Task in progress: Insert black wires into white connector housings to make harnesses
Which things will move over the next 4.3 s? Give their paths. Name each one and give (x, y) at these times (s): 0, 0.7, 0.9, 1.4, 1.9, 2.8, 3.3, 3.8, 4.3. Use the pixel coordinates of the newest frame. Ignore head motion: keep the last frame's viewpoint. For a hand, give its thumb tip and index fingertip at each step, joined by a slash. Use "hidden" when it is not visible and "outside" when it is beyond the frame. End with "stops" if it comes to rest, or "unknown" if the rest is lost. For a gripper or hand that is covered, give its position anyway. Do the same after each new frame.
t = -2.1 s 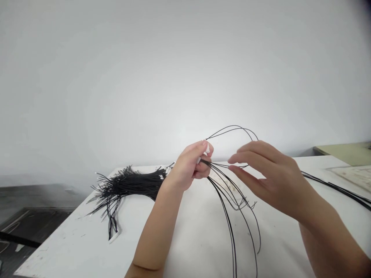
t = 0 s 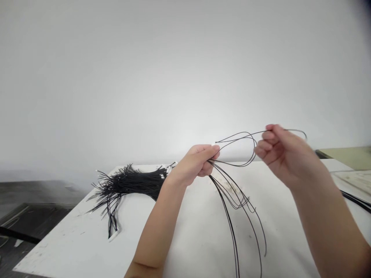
black wire harness with white connectors: (226, 165) (227, 165) (231, 168) (233, 172) (232, 173) (231, 177) (231, 176) (226, 165) (225, 165)
left hand: (220, 147)/(211, 160) (220, 146)/(217, 160) (224, 148)/(219, 164) (230, 153)/(223, 169) (229, 153)/(223, 169) (231, 159)/(223, 173) (229, 158)/(222, 172) (213, 140)/(212, 155) (217, 141)/(214, 156)
right hand: (270, 126)/(267, 131) (270, 141)/(271, 136) (243, 153)/(244, 156) (241, 155)/(242, 156) (241, 155)/(240, 157) (238, 156)/(238, 159) (239, 157)/(235, 157) (241, 175)/(238, 174) (227, 178)/(230, 177)

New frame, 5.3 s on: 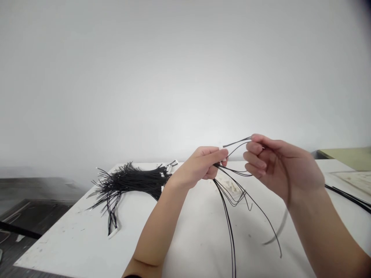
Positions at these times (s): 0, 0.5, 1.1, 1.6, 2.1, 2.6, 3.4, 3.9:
black wire harness with white connectors: (231, 169) (230, 165) (232, 166) (233, 168) (233, 168) (232, 171) (227, 165) (226, 159)
left hand: (230, 150)/(222, 165) (226, 150)/(218, 164) (225, 146)/(219, 161) (229, 149)/(222, 164) (229, 149)/(222, 165) (232, 154)/(223, 168) (219, 140)/(218, 156) (215, 138)/(217, 154)

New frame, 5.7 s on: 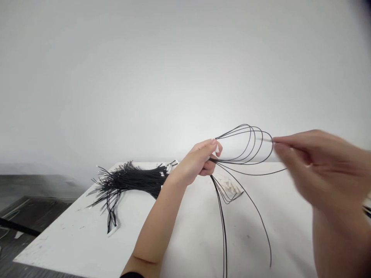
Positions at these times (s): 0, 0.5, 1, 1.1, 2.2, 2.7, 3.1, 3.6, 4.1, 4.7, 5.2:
black wire harness with white connectors: (231, 161) (232, 170) (232, 172) (232, 172) (224, 152) (225, 152) (226, 154) (239, 160) (241, 160) stops
left hand: (219, 140)/(215, 155) (227, 146)/(220, 164) (231, 150)/(225, 168) (231, 151)/(225, 168) (205, 131)/(206, 147) (205, 132)/(208, 148) (210, 133)/(210, 150) (222, 142)/(221, 161) (224, 144)/(222, 162) (229, 146)/(221, 164) (232, 151)/(220, 167)
right hand: (276, 152)/(273, 145) (248, 153)/(242, 154) (244, 156)/(241, 157) (243, 156)/(240, 157) (239, 180)/(229, 175) (292, 123)/(294, 123) outside/(352, 115) (257, 165)/(258, 166) (257, 165)/(258, 169) (259, 164)/(259, 167) (263, 159)/(263, 162)

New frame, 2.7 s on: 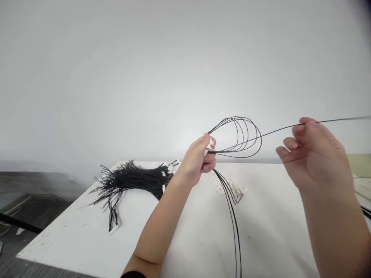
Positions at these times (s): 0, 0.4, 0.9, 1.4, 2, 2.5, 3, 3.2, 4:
black wire harness with white connectors: (228, 152) (230, 154) (244, 160) (247, 160) (246, 161) (247, 162) stops
left hand: (210, 132)/(212, 148) (215, 133)/(214, 150) (227, 142)/(225, 161) (230, 144)/(227, 162) (234, 146)/(226, 164) (237, 151)/(224, 167) (242, 156)/(227, 171) (243, 156)/(228, 170) (243, 152)/(230, 168)
right hand: (298, 124)/(299, 124) outside/(360, 117) (263, 166)/(264, 167) (263, 166)/(263, 169) (264, 165)/(265, 168) (268, 160)/(269, 163) (256, 158)/(258, 162) (255, 158)/(257, 161) (253, 159)/(254, 157)

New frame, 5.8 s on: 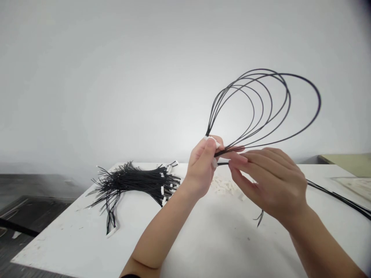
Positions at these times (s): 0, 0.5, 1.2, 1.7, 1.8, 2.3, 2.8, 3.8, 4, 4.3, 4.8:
black wire harness with white connectors: (243, 135) (237, 135) (231, 147) outside outside hidden hidden outside outside outside outside
left hand: (214, 135)/(220, 152) (209, 133)/(217, 148) (200, 145)/(209, 157) (220, 230)/(228, 243) (225, 260)/(232, 273) outside outside outside outside outside outside
right hand: (237, 166)/(233, 168) (232, 167)/(235, 175) (226, 199)/(231, 198) unknown

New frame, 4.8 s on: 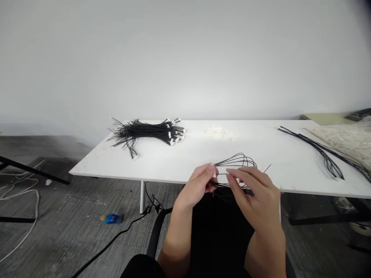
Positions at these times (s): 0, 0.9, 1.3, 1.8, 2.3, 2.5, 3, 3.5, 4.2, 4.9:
black wire harness with white connectors: (230, 171) (220, 157) (217, 155) (224, 161) (233, 163) (236, 162) (239, 164) (237, 165) (219, 154) (221, 151)
left hand: (215, 164)/(215, 179) (198, 153)/(202, 165) (196, 153)/(203, 164) (202, 154)/(205, 169) (210, 161)/(214, 176) (212, 166)/(217, 180) (218, 170)/(220, 183) (220, 170)/(220, 185) (198, 153)/(202, 165) (196, 154)/(204, 166)
right hand: (231, 178)/(229, 173) (226, 195)/(225, 190) (228, 191)/(222, 178) (320, 174)/(315, 183) (255, 186)/(262, 177) (235, 185)/(234, 183) (231, 185)/(230, 183) (231, 181)/(229, 178) (237, 181)/(234, 177) (220, 184)/(219, 183)

